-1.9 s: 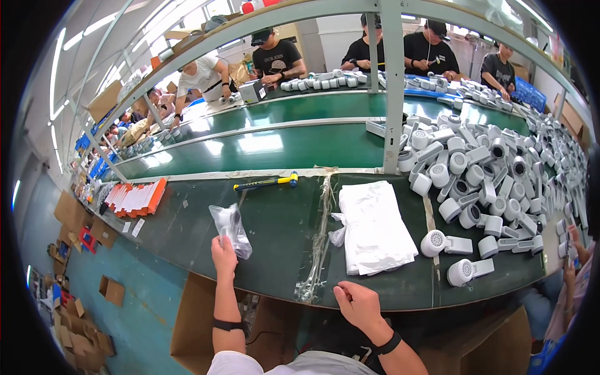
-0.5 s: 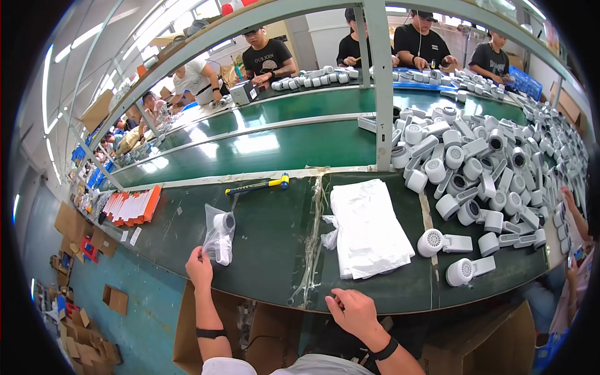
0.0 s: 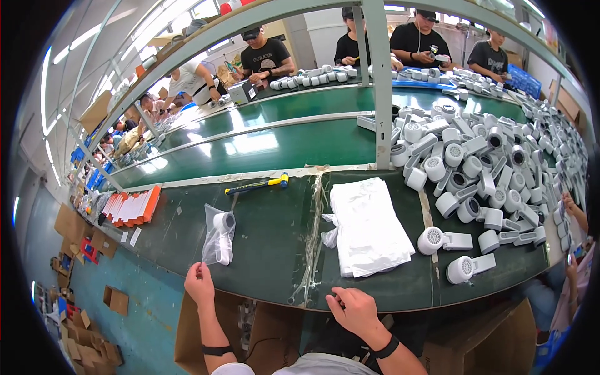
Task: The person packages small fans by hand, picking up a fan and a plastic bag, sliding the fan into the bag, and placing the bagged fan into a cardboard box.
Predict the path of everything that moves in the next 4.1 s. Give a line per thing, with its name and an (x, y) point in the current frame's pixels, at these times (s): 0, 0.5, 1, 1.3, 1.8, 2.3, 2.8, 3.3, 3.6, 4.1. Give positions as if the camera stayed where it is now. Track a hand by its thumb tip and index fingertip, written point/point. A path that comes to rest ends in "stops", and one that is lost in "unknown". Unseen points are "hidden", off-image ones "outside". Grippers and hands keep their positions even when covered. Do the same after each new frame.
white handheld fan: (469, 267) (469, 267) (469, 267) (464, 269) (471, 280) (416, 287) (414, 290) (402, 295) (387, 300) (392, 287)
clear plastic bag: hidden hidden hidden hidden hidden hidden (379, 225) (380, 229) (386, 240) (388, 247)
left hand: (204, 264)/(201, 263) (268, 266)/(268, 262) (263, 262)/(265, 260) (309, 268)/(309, 260) (368, 263)/(367, 259) (372, 249)/(372, 242) (376, 256)/(374, 250) (374, 245)/(375, 241) (381, 259)/(383, 255) (371, 272)/(375, 268)
right hand: (329, 297)/(335, 292) (344, 301)/(348, 297) (480, 282)/(485, 260) (474, 282)/(475, 258) (458, 300)/(463, 283) (402, 304)/(406, 291) (400, 308)/(406, 292) (391, 313)/(401, 288) (385, 321)/(411, 278) (387, 305)/(401, 269)

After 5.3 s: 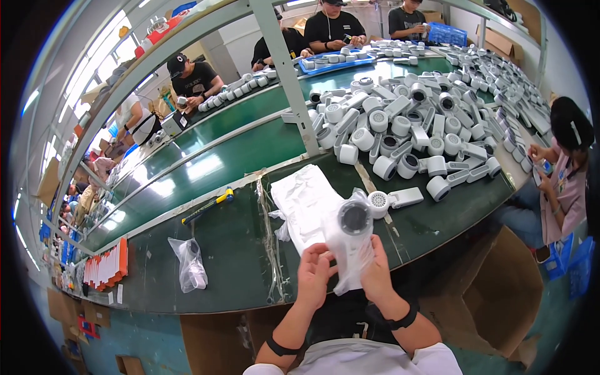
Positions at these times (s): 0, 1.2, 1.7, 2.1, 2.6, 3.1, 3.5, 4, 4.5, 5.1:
white handheld fan: (353, 234) (201, 253) stops
white handheld fan: (390, 201) (390, 201) (390, 201) (391, 204) (376, 249) (352, 274) (336, 268) (344, 257) (350, 248) (361, 229)
clear plastic bag: (349, 240) (204, 256) stops
clear plastic bag: hidden hidden hidden hidden (319, 205) (319, 210) (320, 217) (322, 222) (338, 233) (359, 233)
left hand: (323, 258)/(325, 245) (212, 265)/(201, 262) (315, 259)/(309, 246) (328, 243)/(325, 241) (328, 234)/(325, 229) (326, 233)/(326, 231) (313, 246)/(314, 242) (326, 250)/(327, 244) (345, 270)/(346, 265) (356, 281)/(357, 278)
right hand: (355, 247)/(356, 236) (339, 272)/(340, 269) (387, 222)/(390, 205) (404, 218)/(402, 197) (381, 262)/(376, 251) (361, 286)/(359, 257) (349, 277)/(351, 234) (352, 269)/(352, 245) (353, 255)/(356, 229) (360, 238)/(369, 219)

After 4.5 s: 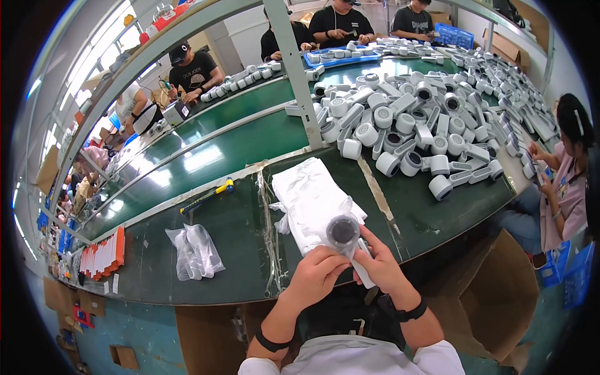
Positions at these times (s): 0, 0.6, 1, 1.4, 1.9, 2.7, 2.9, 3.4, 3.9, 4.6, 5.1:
white handheld fan: (349, 244) (360, 225) (338, 234) (318, 241) (263, 235) (208, 242) (209, 243) (212, 249) stops
white handheld fan: (448, 184) (448, 184) (448, 184) (448, 184) (448, 184) (448, 184) (448, 184) (448, 184) (448, 184) (442, 202) (432, 207)
clear plastic bag: (337, 228) (358, 229) (339, 232) (321, 241) (270, 238) (211, 242) (212, 244) (214, 250) stops
left hand: (344, 266)/(345, 261) (354, 277)/(355, 275) (330, 254)/(328, 236) (315, 255)/(326, 250) (263, 251)/(268, 252) (206, 264)/(200, 257) (207, 261)/(203, 257) (206, 282)/(198, 278) (265, 275)/(262, 273) (330, 241)/(327, 232) (330, 234)/(325, 230)
right hand: (352, 251)/(356, 225) (359, 235)/(369, 216) (342, 240)/(350, 218) (344, 235)/(340, 226) (322, 278)/(321, 274) (333, 266)/(335, 265) (334, 266)/(335, 265) (333, 267)/(335, 266) (438, 204)/(440, 193) (453, 203)/(452, 193) (433, 217)/(435, 207)

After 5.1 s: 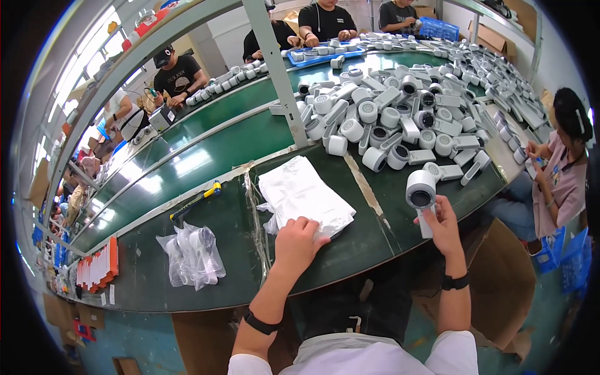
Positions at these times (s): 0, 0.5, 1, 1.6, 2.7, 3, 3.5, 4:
white handheld fan: (422, 200) (371, 236) (328, 247) (334, 232) (340, 231) (333, 237) (332, 234) (340, 227)
clear plastic bag: (307, 198) (304, 202) (307, 206) (319, 217) (325, 217) (315, 220) (324, 218) (333, 212)
left hand: (320, 232)/(315, 228) (311, 220)/(308, 219) (309, 228)/(308, 225) (332, 244)/(329, 238) (313, 233)/(312, 231) (292, 221)/(294, 219) (295, 222)/(300, 219) (315, 240)/(317, 239)
right hand: (424, 210)/(425, 200) (372, 247)/(371, 235) (340, 259)/(338, 223) (340, 244)/(348, 216) (340, 235)/(336, 222) (336, 241)/(325, 237) (342, 234)/(329, 236) (340, 232)/(339, 218)

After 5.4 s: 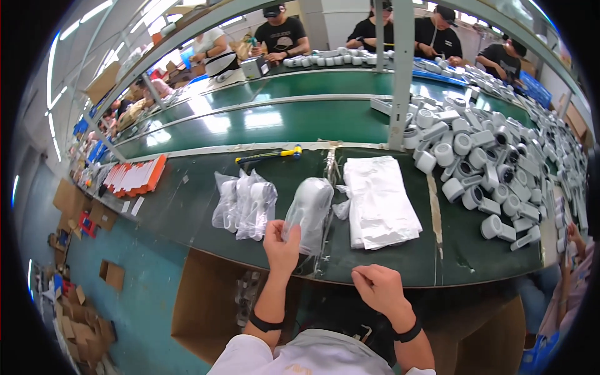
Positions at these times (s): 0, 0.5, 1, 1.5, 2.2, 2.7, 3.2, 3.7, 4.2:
white handheld fan: (307, 211) (286, 205) (280, 209) (280, 209) (280, 209) (275, 199) stops
clear plastic bag: (260, 208) (260, 208) (260, 208) (260, 208) (260, 208) (257, 199) stops
clear plastic bag: (307, 215) (286, 207) (280, 211) (280, 211) (280, 211) (275, 199) stops
left hand: (295, 225)/(288, 224) (285, 224)/(267, 217) (267, 240)/(257, 232) (260, 239)/(258, 233) (281, 232)/(255, 200) (263, 224)/(244, 206) (263, 223)/(247, 208) stops

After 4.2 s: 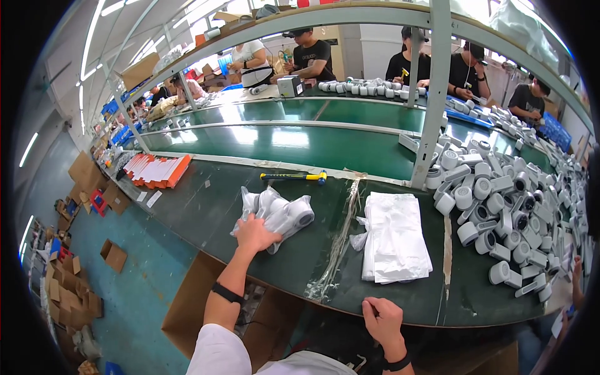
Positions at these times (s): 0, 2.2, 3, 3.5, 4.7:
white handheld fan in clear bag: (248, 207) (218, 209) (171, 310) (220, 317) hidden
white handheld fan: (264, 205) (236, 205) (179, 301) (223, 311) hidden
white handheld fan: (277, 214) (248, 211) (182, 297) (229, 308) hidden
white handheld fan: (294, 218) (267, 215) (188, 298) (233, 305) hidden
clear plastic bag: (264, 205) (237, 205) (179, 301) (223, 310) hidden
clear plastic bag: (277, 214) (250, 211) (183, 297) (228, 308) hidden
clear plastic bag: (294, 218) (268, 215) (188, 298) (232, 304) hidden
left hand: (279, 239)/(262, 226) (254, 241)/(232, 229) (198, 311)/(185, 320) (239, 319)/(230, 326) (218, 283)/(217, 284)
right hand: (365, 302)/(367, 301) (363, 303)/(366, 303) (365, 303)/(367, 302) (380, 300)/(380, 300) (355, 303)/(360, 302)

